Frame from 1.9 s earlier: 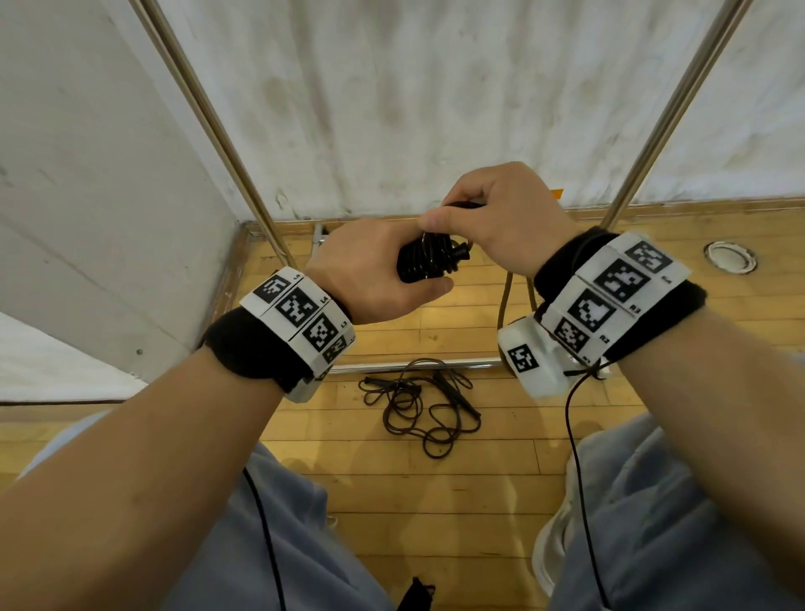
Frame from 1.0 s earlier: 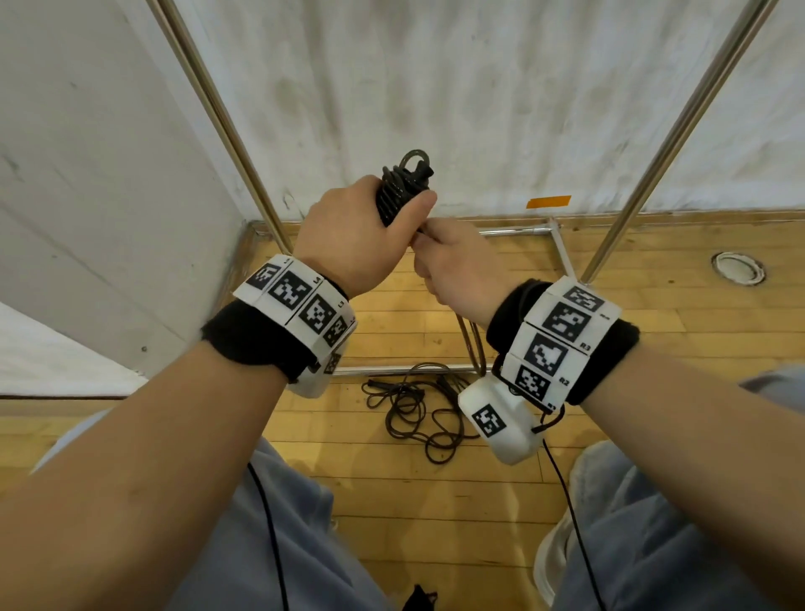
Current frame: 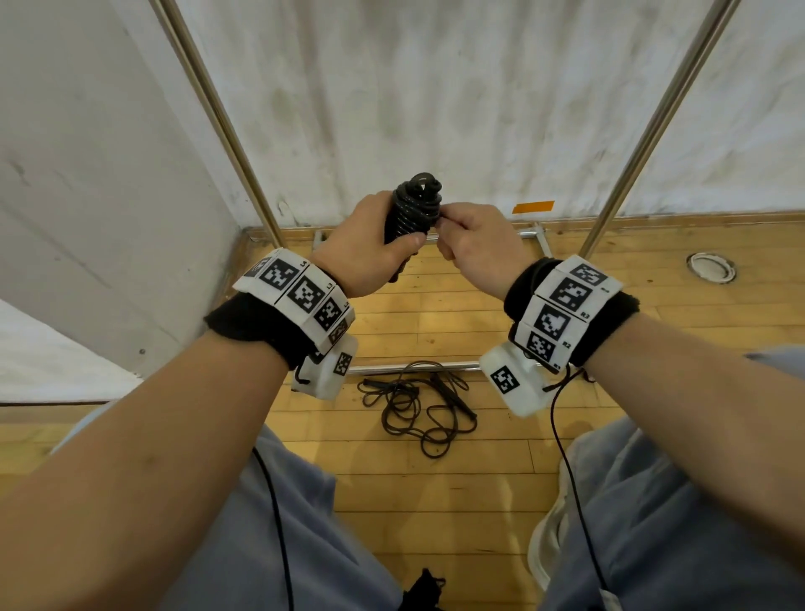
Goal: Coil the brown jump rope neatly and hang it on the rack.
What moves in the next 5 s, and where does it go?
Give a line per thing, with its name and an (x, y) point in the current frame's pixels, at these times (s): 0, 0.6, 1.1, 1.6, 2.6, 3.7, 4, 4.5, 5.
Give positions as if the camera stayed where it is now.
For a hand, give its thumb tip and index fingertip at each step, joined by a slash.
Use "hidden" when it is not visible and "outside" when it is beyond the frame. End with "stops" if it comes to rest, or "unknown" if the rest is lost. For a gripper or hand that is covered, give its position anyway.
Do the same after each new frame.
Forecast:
brown jump rope with black handles: (413, 212) (405, 192) (418, 194) (433, 195) (410, 201) (422, 202) stops
left hand: (419, 230)/(415, 213) (423, 205)/(403, 195) (427, 208)/(403, 196) (429, 223)/(424, 194) (436, 221)/(420, 195) (423, 210)/(430, 183) (429, 213)/(419, 180) (450, 219)/(422, 185) (442, 225)/(422, 180)
right hand: (439, 220)/(437, 245) (427, 208)/(423, 234) (438, 219)/(439, 244) (418, 189)/(445, 231) (432, 178)/(444, 236) (432, 173)/(458, 219) (446, 162)/(433, 209) (436, 163)/(426, 223) (417, 192)/(426, 226)

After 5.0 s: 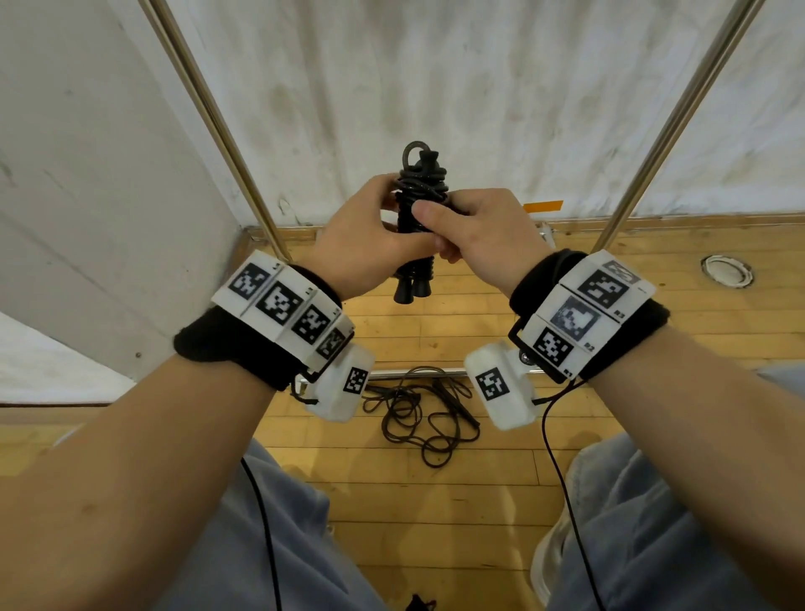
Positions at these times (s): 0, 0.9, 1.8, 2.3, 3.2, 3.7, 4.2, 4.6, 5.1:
brown jump rope with black handles: (416, 209) (398, 182) (410, 188) (414, 191) (413, 198) (413, 209) (409, 197) (415, 202) (410, 197)
left hand: (443, 234)/(422, 185) (412, 188)/(408, 169) (428, 195)/(410, 166) (442, 208)/(426, 178) (426, 210)/(424, 189) (425, 225)/(422, 195) (422, 199)/(414, 178) (407, 154)/(412, 173) (398, 169)/(405, 169)
right hand: (415, 199)/(425, 235) (433, 173)/(423, 200) (433, 191)/(434, 220) (435, 192)/(435, 228) (436, 202)/(433, 201) (438, 218)/(441, 216) (422, 218)/(432, 204) (426, 205)/(428, 196) (423, 199)/(427, 203)

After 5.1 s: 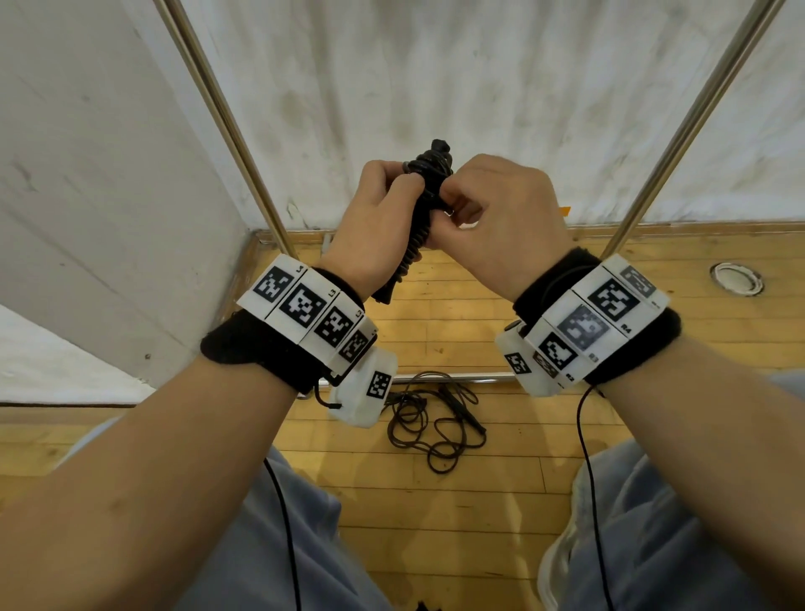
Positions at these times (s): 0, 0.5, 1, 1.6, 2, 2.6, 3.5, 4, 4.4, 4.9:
brown jump rope with black handles: (424, 204) (430, 197) (428, 162) (435, 172) (430, 188) (422, 201) (440, 194) (391, 191) (440, 260) (546, 140)
left hand: (412, 176)/(419, 177) (420, 173)/(432, 192) (428, 172)/(440, 144) (434, 177)/(453, 153) (437, 190)/(435, 174) (449, 191)/(426, 194) (477, 193)/(455, 186) (429, 173)/(397, 180) (451, 212)/(458, 204) (545, 8)/(552, 25)
right hand: (436, 206)/(441, 210) (443, 196)/(448, 196) (440, 162)/(437, 195) (450, 189)/(446, 212) (455, 203)/(454, 218) (475, 206)/(460, 205) (479, 186)/(474, 211) (470, 177)/(454, 196) (477, 157)/(469, 171) outside

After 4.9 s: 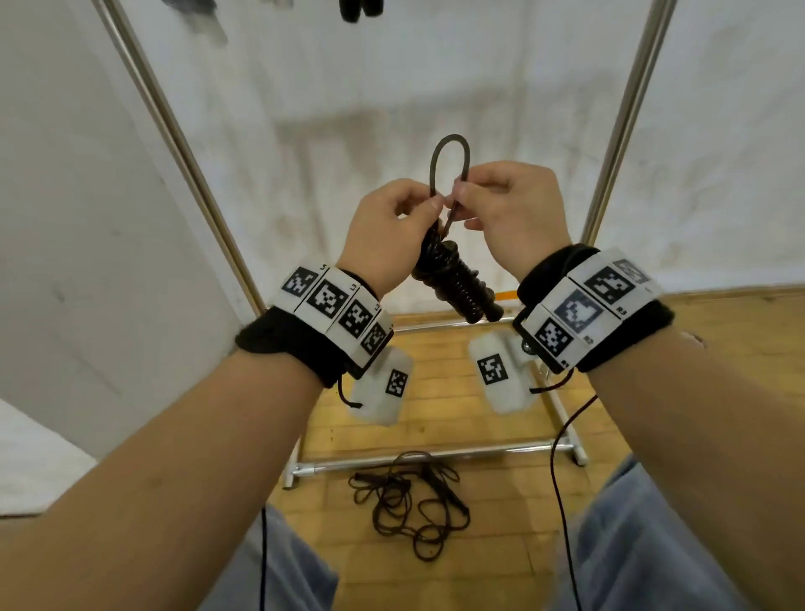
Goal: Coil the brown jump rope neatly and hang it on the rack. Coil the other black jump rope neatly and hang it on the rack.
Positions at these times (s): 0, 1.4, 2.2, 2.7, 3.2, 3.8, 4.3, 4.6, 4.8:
brown jump rope with black handles: (450, 271) outside hidden hidden hidden hidden hidden hidden hidden
black jump rope: (415, 501) (415, 501) (415, 501) (415, 501) (415, 500) (411, 490) (392, 463) (390, 449) (389, 420)
left hand: (437, 198)/(443, 207) outside (351, 305)/(350, 303) (380, 443)/(383, 443) (381, 489)/(382, 479) (373, 493)/(365, 482) (340, 386)/(338, 388) (361, 347)/(359, 349) (368, 327)/(359, 323)
right hand: (456, 186)/(449, 191) outside (392, 282)/(394, 292) (422, 449)/(423, 457) (458, 508)/(456, 503) (447, 473)/(441, 470) (491, 436)/(495, 446) (472, 353)/(477, 358) (440, 311)/(431, 314)

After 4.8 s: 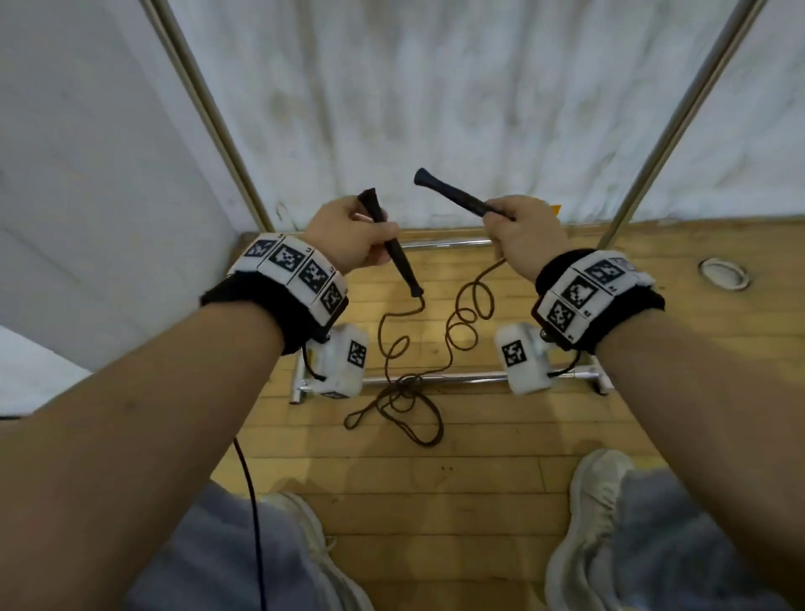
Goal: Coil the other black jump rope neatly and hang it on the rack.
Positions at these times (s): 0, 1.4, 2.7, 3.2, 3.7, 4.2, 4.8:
black jump rope: (421, 340) (439, 197) (397, 128) (434, 204) (449, 198) (441, 221) (385, 142)
left hand: (396, 225)/(385, 219) (452, 228)/(422, 241) (409, 150)/(403, 150) (424, 228)/(426, 232) (439, 223)/(431, 196) (428, 243)/(431, 254) (396, 170)/(402, 184)
right hand: (488, 209)/(475, 214) (453, 131)/(465, 172) (455, 177)/(445, 187) (459, 143)/(466, 194) (487, 121)/(504, 181) (463, 155)/(503, 198) (442, 163)/(449, 204)

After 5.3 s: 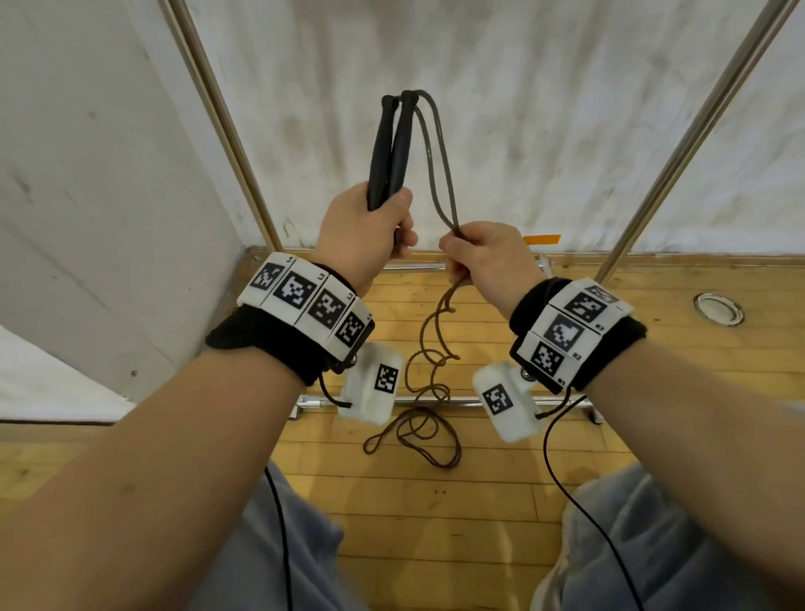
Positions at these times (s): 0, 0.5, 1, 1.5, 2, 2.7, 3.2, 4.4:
black jump rope: (389, 170) (378, 173) (304, 162) (386, 226) (448, 285) (410, 223) (427, 234) (458, 291)
left hand: (407, 190)/(409, 200) (392, 182)/(403, 192) (318, 170)/(330, 175) (387, 236)/(369, 245) (421, 302)/(437, 296) (415, 230)/(404, 225) (423, 238)/(410, 240) (431, 299)/(439, 290)
right hand: (443, 235)/(438, 254) (394, 288)/(391, 308) (414, 261)/(435, 305) (453, 241)/(454, 262) (455, 220)/(463, 242) (434, 257)/(426, 280) (431, 270)/(429, 295) (455, 235)/(462, 252)

